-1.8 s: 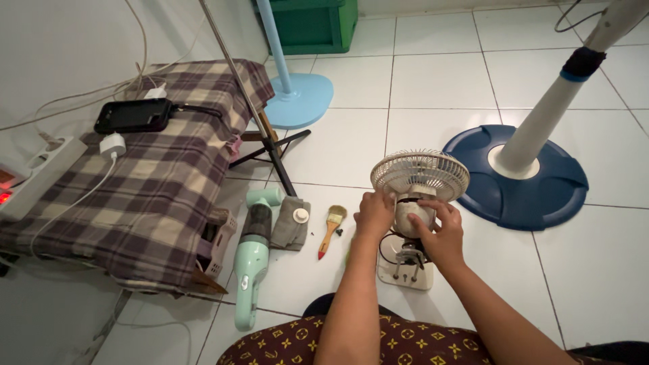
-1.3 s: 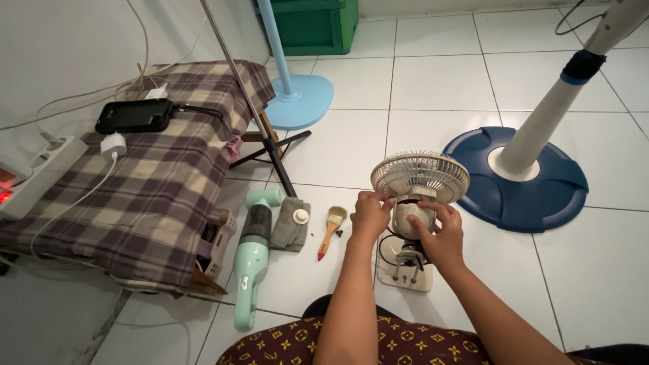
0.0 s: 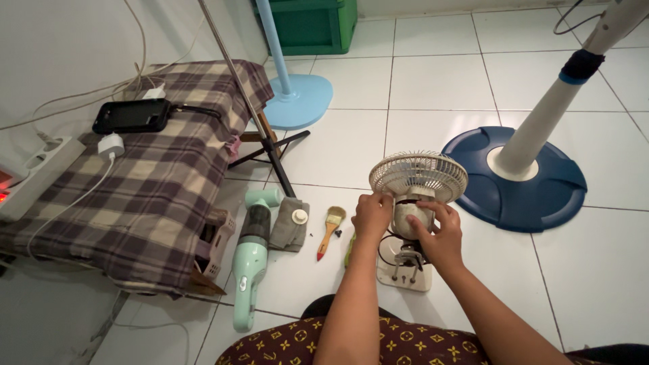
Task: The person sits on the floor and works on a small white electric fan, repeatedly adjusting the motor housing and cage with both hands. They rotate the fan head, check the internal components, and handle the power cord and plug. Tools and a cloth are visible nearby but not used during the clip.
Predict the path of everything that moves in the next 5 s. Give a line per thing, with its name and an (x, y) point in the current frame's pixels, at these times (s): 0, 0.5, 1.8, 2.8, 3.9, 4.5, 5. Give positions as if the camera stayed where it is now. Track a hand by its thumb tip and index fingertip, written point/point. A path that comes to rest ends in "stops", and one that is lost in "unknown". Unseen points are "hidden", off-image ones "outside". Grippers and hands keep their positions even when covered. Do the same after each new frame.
right hand: (410, 220)/(421, 204) (409, 221)/(420, 204) (410, 220)/(420, 205) (410, 221)/(420, 205) (429, 202)/(433, 201) stops

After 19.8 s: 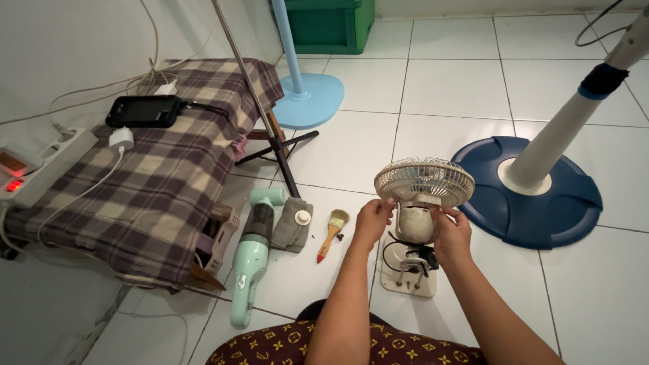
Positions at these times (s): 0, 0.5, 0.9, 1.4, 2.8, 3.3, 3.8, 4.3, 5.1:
small white electric fan: (417, 218) (418, 217) (416, 217) (416, 218) (417, 218) (425, 219) (424, 219) (430, 220) (432, 215)
small black screw knob: (391, 207) (391, 206) (390, 206) (389, 207) (379, 202) (359, 212) (339, 222) (318, 233) (318, 233)
left hand: (393, 201)/(391, 209) (394, 203)/(391, 200) (395, 207)/(390, 202) (395, 209)/(392, 205) (376, 195)/(377, 198) (334, 219)/(333, 218) (328, 209)/(324, 207) (409, 206)/(383, 180) (410, 202)/(387, 183)
right hand: (437, 209)/(443, 208) (437, 208)/(444, 206) (437, 208)/(444, 206) (438, 210)/(443, 208) (439, 211)/(444, 208) (447, 213)/(453, 208) (445, 211)/(450, 209) (450, 208)/(452, 204) (435, 213)/(445, 196)

